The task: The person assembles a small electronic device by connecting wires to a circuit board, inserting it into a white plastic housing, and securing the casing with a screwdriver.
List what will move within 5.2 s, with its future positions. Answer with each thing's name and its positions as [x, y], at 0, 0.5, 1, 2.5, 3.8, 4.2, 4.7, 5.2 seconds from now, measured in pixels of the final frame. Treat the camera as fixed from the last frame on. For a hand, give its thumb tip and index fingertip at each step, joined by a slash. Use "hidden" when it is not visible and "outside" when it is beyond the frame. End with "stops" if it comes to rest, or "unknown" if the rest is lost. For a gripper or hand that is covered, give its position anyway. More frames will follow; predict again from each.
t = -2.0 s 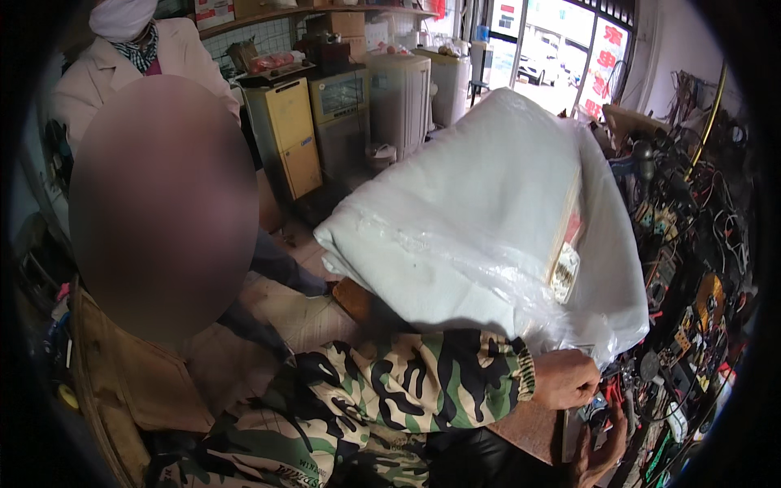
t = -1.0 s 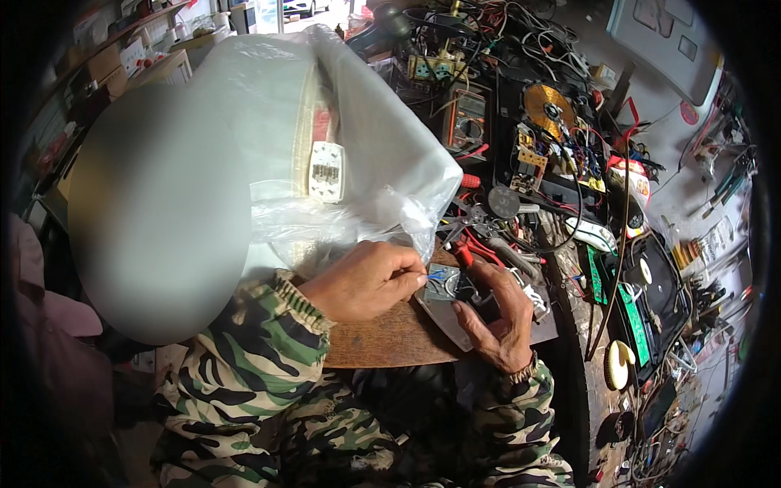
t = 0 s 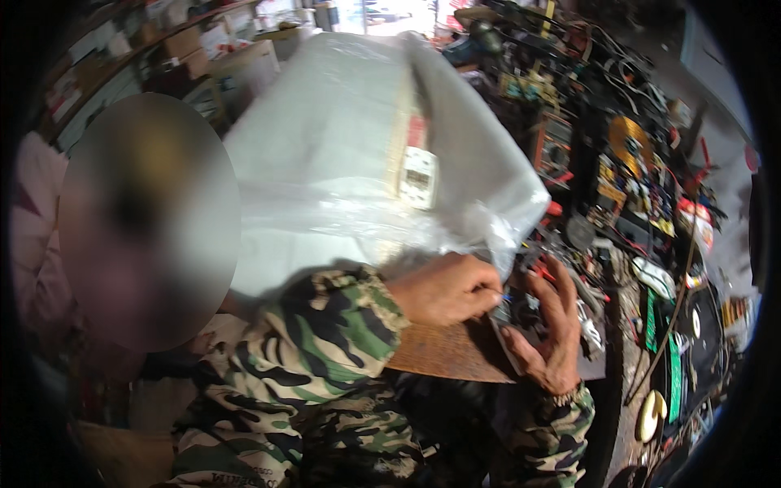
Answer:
white plastic housing half: [509, 345] [516, 341] [508, 344] [512, 336] [495, 332] stops
small green circuit board: [517, 310] [522, 308] hidden [550, 324] [506, 329] [504, 338] [504, 335] [513, 331]
white blanket cable: hidden hidden hidden [498, 305] [451, 296] [452, 300] [453, 304] [462, 298]
left hand: [497, 299]/[487, 300] [504, 299]/[493, 303] [511, 291]/[506, 296] [477, 320]/[513, 282] [435, 292]/[451, 278] [434, 292]/[454, 281] [437, 295]/[455, 285] [443, 285]/[460, 276]
right hand: [504, 330]/[531, 274] [515, 330]/[546, 271] [518, 320]/[533, 273] [548, 331]/[562, 313] [529, 349]/[529, 333] [504, 362]/[519, 336] [503, 358]/[519, 336] [520, 343]/[529, 328]

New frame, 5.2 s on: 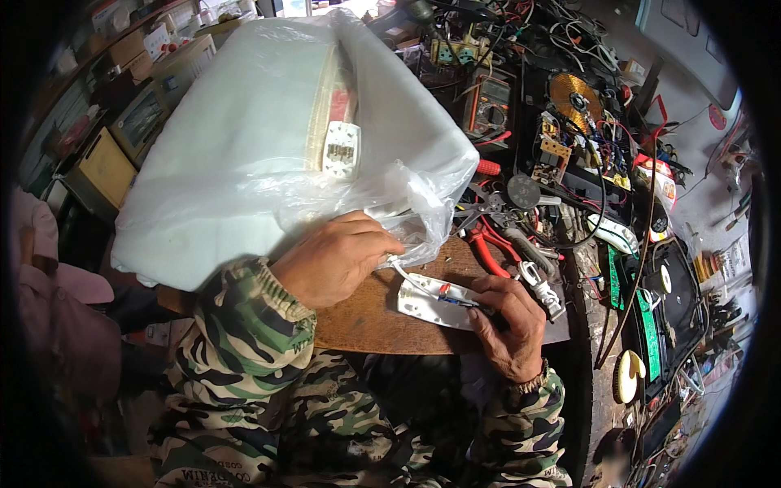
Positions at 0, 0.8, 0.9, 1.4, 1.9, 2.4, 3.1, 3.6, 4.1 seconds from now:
white plastic housing half: [438, 303] [438, 307] [438, 307] [443, 314] [457, 308] [459, 318] stops
small green circuit board: [461, 299] [477, 278] [481, 279] [477, 276] [471, 279] [467, 279] stops
white blanket cable: [400, 268] [432, 261] [439, 264] [447, 265] [441, 267] [435, 269] stops
left hand: [379, 257]/[396, 246] [385, 261]/[407, 256] [397, 285]/[415, 286] [412, 319]/[423, 315] [440, 329]/[445, 310] [433, 286]/[450, 232] [446, 280]/[446, 266] stops
right hand: [471, 311]/[478, 294] [492, 282]/[498, 265] [495, 283]/[500, 266] [494, 280]/[496, 263] [481, 285]/[490, 272] [486, 278]/[489, 260] stops

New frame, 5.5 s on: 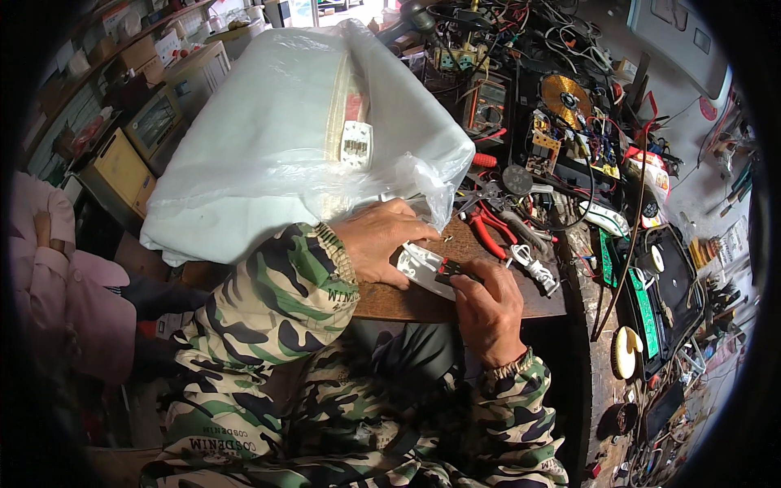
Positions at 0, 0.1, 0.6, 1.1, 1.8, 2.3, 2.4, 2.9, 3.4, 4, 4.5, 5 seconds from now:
small green circuit board: [456, 273] [453, 273] [455, 277] [461, 284] [485, 275] [456, 285] [456, 285] [456, 286] [454, 284] [454, 280] stops
white blanket cable: [406, 245] [401, 243] [402, 239] [404, 243] [419, 228] [400, 237] [401, 237] [396, 234] [399, 237] [397, 236] [402, 239] [407, 241]
left hand: [401, 287]/[437, 236] [398, 284]/[432, 235] [391, 244]/[411, 230] [399, 251]/[411, 239] [407, 235]/[423, 220] [396, 246]/[406, 234] [398, 245]/[407, 234] [393, 237]/[401, 229] [397, 246]/[413, 229] [394, 244]/[406, 231] stops
right hand: [461, 290]/[458, 279] [462, 290]/[456, 278] [462, 295]/[459, 281] [446, 305]/[461, 280] [459, 298]/[479, 262] [439, 293]/[456, 254] [438, 293]/[454, 256] [440, 289]/[451, 259] [436, 295]/[455, 257] [438, 292]/[456, 256] [440, 291]/[458, 258] [443, 291]/[462, 256]

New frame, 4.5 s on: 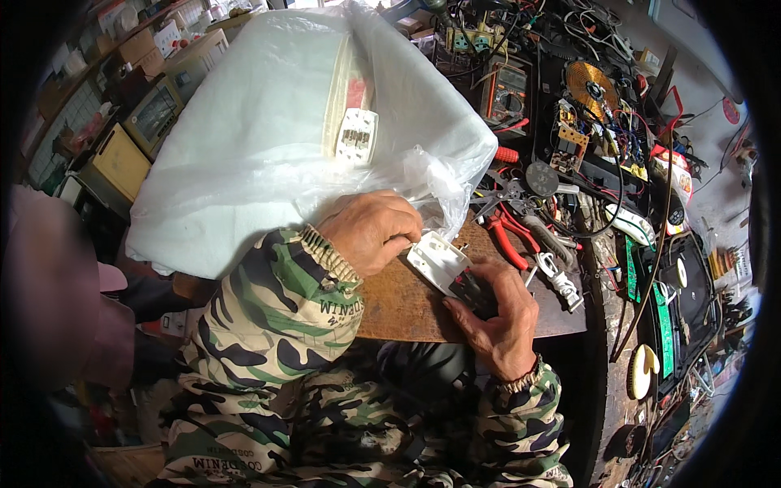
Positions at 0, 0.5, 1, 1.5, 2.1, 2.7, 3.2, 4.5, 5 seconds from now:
white plastic housing half: [448, 271] [451, 272] [464, 283] [470, 287] [479, 293] stops
small green circuit board: [472, 292] [474, 292] [485, 296] [489, 298] [494, 302] [491, 300] [490, 300] [487, 302] [484, 301]
white blanket cable: [410, 243] [416, 246] [422, 249] [429, 261] [440, 273] [440, 274] [441, 276] stops
left hand: [405, 243]/[412, 237] [404, 245]/[415, 236] [413, 254]/[425, 242] [418, 263]/[431, 253] [429, 276]/[443, 264] [426, 275]/[439, 266] [429, 276]/[442, 267] stops
right hand: [452, 304]/[474, 267] [456, 303]/[479, 265] [465, 312]/[490, 274] [473, 317]/[496, 276] [486, 324]/[506, 285] [504, 328]/[507, 306] [507, 337]/[505, 315] [499, 334]/[501, 318] [496, 335]/[496, 317]

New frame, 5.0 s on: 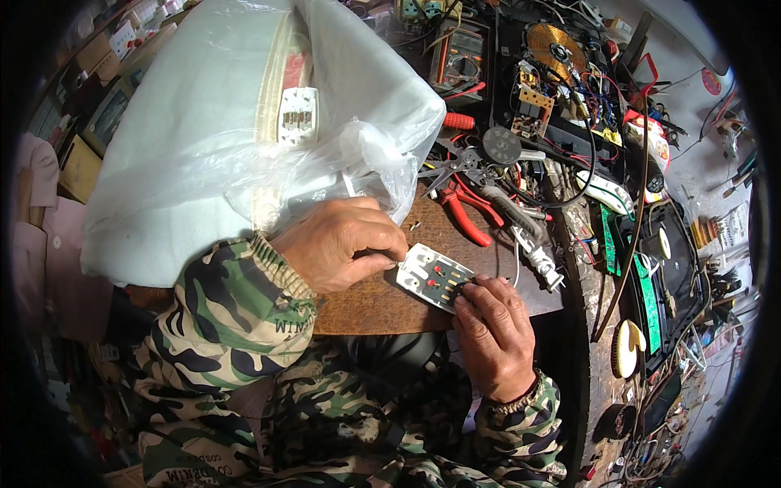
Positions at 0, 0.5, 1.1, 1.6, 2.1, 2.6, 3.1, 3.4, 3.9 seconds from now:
bundled white power cord with plug: [536, 257] [536, 257] [536, 257] [536, 257] [536, 257] [536, 257] [536, 257] [535, 263] [539, 273]
left hand: [385, 265]/[398, 255] [393, 267]/[401, 255] [386, 269]/[399, 258] [387, 273]/[397, 260] [388, 274]/[399, 262] [402, 312]/[430, 282] [402, 316]/[436, 291] stops
right hand: [463, 320]/[461, 301] [459, 315]/[463, 294] [458, 315]/[458, 291] [450, 319]/[452, 293] [448, 324]/[448, 296] [439, 329]/[441, 301] [450, 336]/[463, 320] [475, 326]/[486, 306] [482, 321]/[492, 306]

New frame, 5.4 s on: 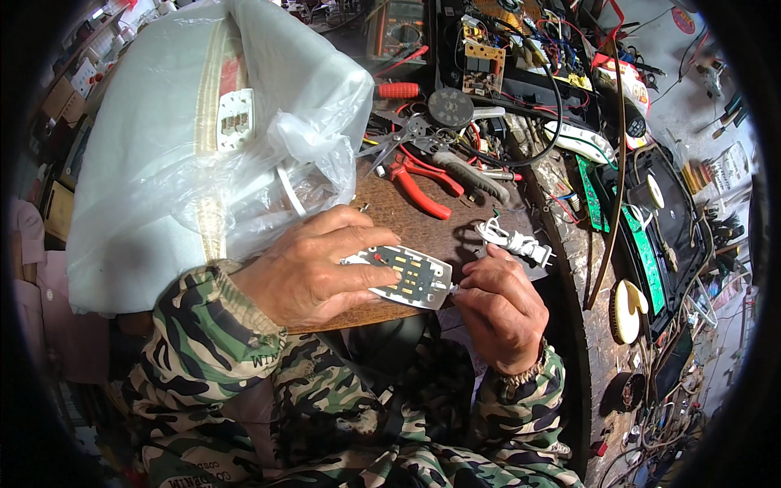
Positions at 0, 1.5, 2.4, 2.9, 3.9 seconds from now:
white plastic housing half: [403, 276] [402, 276] [395, 275] [390, 265] [391, 262]
left hand: [369, 304]/[396, 277] [366, 303]/[395, 277] [367, 297]/[391, 247] [318, 248]/[333, 230] [318, 241]/[327, 230]
right hand: [457, 299]/[462, 295] [458, 306]/[458, 298] [405, 309]/[412, 278] [406, 304]/[410, 271] [409, 303]/[412, 271]

